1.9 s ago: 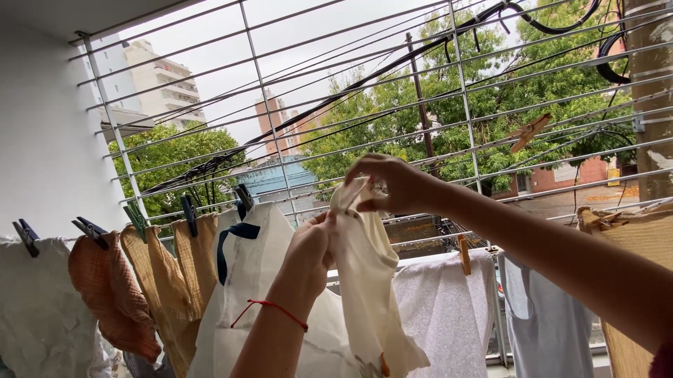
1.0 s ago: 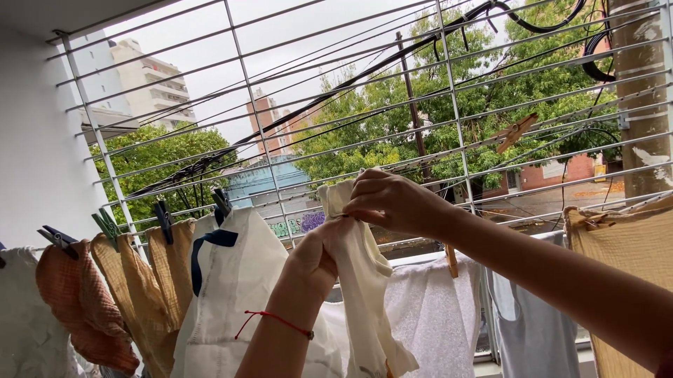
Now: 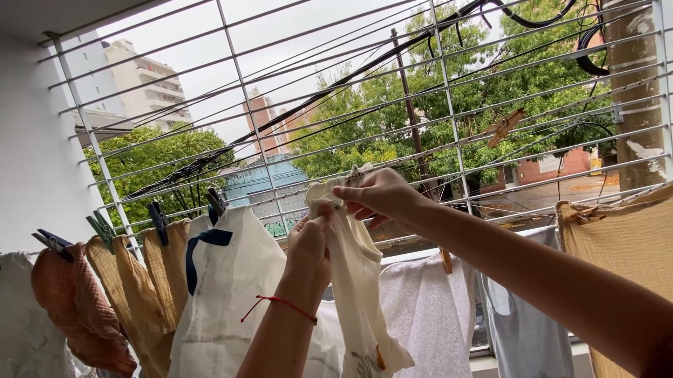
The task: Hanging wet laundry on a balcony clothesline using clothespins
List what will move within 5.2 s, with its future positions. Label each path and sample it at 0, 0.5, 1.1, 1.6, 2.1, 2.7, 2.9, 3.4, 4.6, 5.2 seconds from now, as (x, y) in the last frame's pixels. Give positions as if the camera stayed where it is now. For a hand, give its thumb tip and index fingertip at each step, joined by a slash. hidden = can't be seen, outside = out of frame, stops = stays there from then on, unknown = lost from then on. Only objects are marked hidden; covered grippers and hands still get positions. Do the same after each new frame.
cream baby bodysuit with print: (359, 283) (359, 287) (364, 290) (364, 289) (363, 289) (362, 287) (353, 281) (376, 276) (376, 316) (356, 306)
left hand: (328, 207)/(329, 212) (338, 207)/(336, 208) (344, 209)/(335, 205) (341, 205)/(333, 199) (343, 204)/(334, 201) (339, 209)/(334, 199) (325, 173)/(323, 190) (311, 159)/(327, 176) (314, 298)/(310, 280) (283, 365)/(274, 344)
right hand: (336, 189)/(348, 206) (333, 199)/(343, 205) (339, 193)/(347, 209) (343, 190)/(340, 196) (339, 199)/(343, 206) (340, 198)/(343, 206) (330, 175)/(331, 180) (356, 153)/(359, 152) (419, 276)/(439, 263) (303, 370)/(295, 356)

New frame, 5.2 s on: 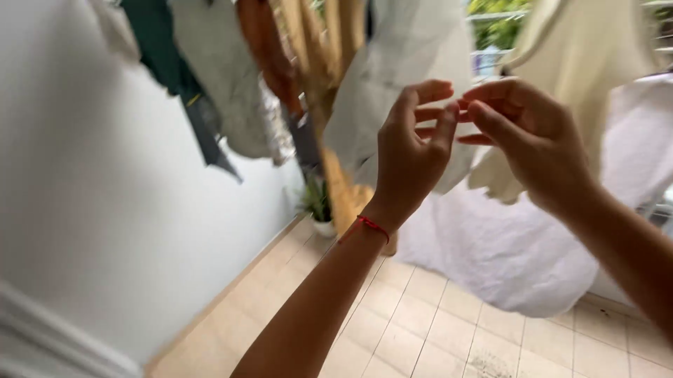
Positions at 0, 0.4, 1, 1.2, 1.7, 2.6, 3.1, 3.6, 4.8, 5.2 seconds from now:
navy blue baby bodysuit: hidden hidden (277, 367) (277, 367) outside (246, 307) (244, 275) (274, 248) outside outside
left hand: (452, 107)/(447, 88) (250, 201)/(261, 200) (234, 322)/(239, 324) (255, 346)/(259, 350) (276, 370)/(283, 375) (232, 305)/(234, 312) (232, 264)/(221, 262) (299, 210)/(301, 214) outside/(672, 148) outside
right hand: (474, 112)/(465, 103) (280, 200)/(269, 198) (261, 316)/(261, 317) (282, 356)/(282, 356) outside (262, 294)/(264, 300) (258, 239)/(258, 249) (336, 280)/(326, 285) outside outside

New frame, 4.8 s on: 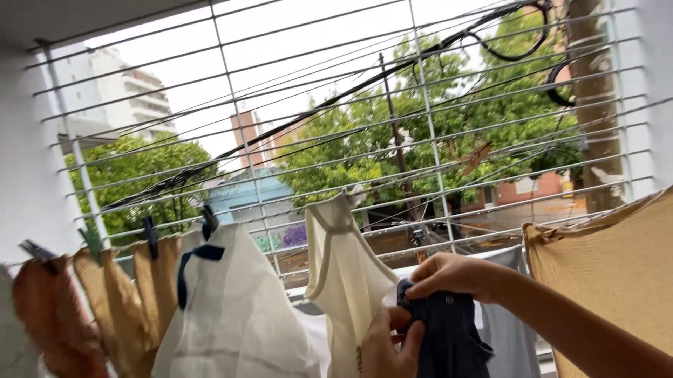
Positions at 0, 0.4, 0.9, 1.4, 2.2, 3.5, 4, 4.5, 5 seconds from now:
navy blue baby bodysuit: (447, 331) (440, 279) (407, 240) (417, 239) (419, 240) (433, 267) stops
left hand: (418, 322)/(410, 318) (401, 239)/(409, 242) (376, 176)/(370, 182) (401, 181)/(398, 180) (392, 191)/(388, 184) (397, 201)/(397, 202) (401, 199)/(401, 201) stops
right hand: (406, 297)/(408, 302) (420, 210)/(419, 222) (384, 139)/(369, 152) (392, 156)/(375, 144) (403, 177)/(396, 168) (409, 200)/(404, 193) (417, 200)/(403, 191) (409, 197)/(414, 185) (412, 203)/(420, 196)

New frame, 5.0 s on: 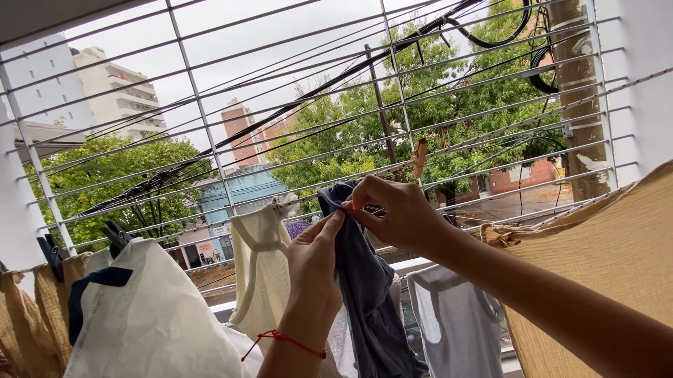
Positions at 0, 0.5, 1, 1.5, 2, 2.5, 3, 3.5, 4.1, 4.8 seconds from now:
navy blue baby bodysuit: (368, 289) (372, 291) (372, 290) (370, 289) (366, 288) (370, 292) (365, 289) (374, 294) (386, 277) (388, 277)
left hand: (340, 212)/(343, 209) (341, 207)/(344, 206) (339, 210)/(341, 208) (347, 203)/(347, 201) (347, 200)/(350, 201) (337, 196)/(345, 206) (319, 203)/(325, 206) (374, 223)/(365, 235) (356, 182)/(353, 185) (383, 200)/(368, 207)
right hand: (346, 212)/(356, 203) (352, 207)/(358, 204) (350, 209)/(369, 207) (351, 200)/(374, 193) (351, 204)/(373, 203) (352, 203)/(365, 184) (356, 176)/(347, 169) (351, 194)/(335, 187) (384, 189)/(385, 183) (395, 202)/(386, 200)

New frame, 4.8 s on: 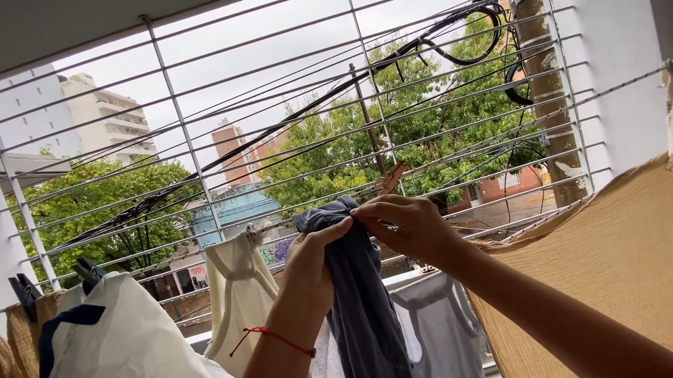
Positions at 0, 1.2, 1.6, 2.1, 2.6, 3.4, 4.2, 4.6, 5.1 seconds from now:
navy blue baby bodysuit: (360, 292) (357, 302) (357, 303) (359, 304) (362, 305) (356, 301) (355, 304) stops
left hand: (352, 218)/(340, 225) (348, 224)/(333, 224) (353, 218)/(335, 215) (348, 223)/(333, 235) (350, 224)/(338, 236) (334, 221)/(333, 235) (328, 231)/(327, 234) (323, 232)/(328, 237) (330, 239)/(335, 250)
right hand: (364, 219)/(354, 217) (346, 223)/(344, 233) (351, 218)/(345, 224) (350, 222)/(347, 223) (352, 224)/(349, 226) (352, 218)/(343, 223) (326, 230)/(335, 221) (327, 229)/(330, 227) (333, 234)/(336, 232)

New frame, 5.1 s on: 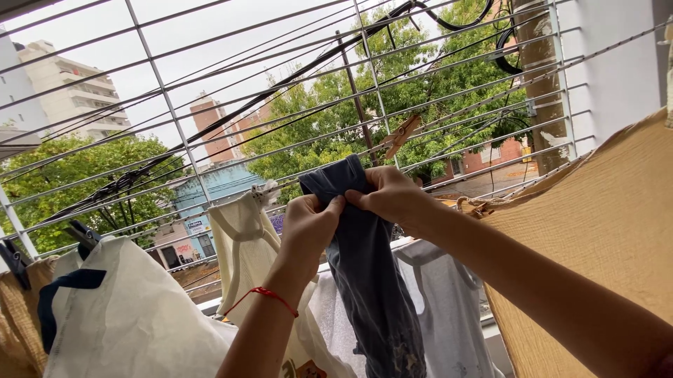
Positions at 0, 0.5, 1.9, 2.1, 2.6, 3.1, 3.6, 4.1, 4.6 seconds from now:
navy blue baby bodysuit: (370, 268) (370, 268) (380, 277) (366, 270) (366, 270) hidden hidden hidden hidden
left hand: (339, 202)/(344, 213) (345, 185)/(350, 198) (322, 262)/(310, 240) (303, 248)/(291, 234) outside unknown
right hand: (342, 198)/(344, 196) (362, 194)/(348, 183) (405, 229)/(425, 220) (374, 205)/(374, 186) outside outside outside outside outside

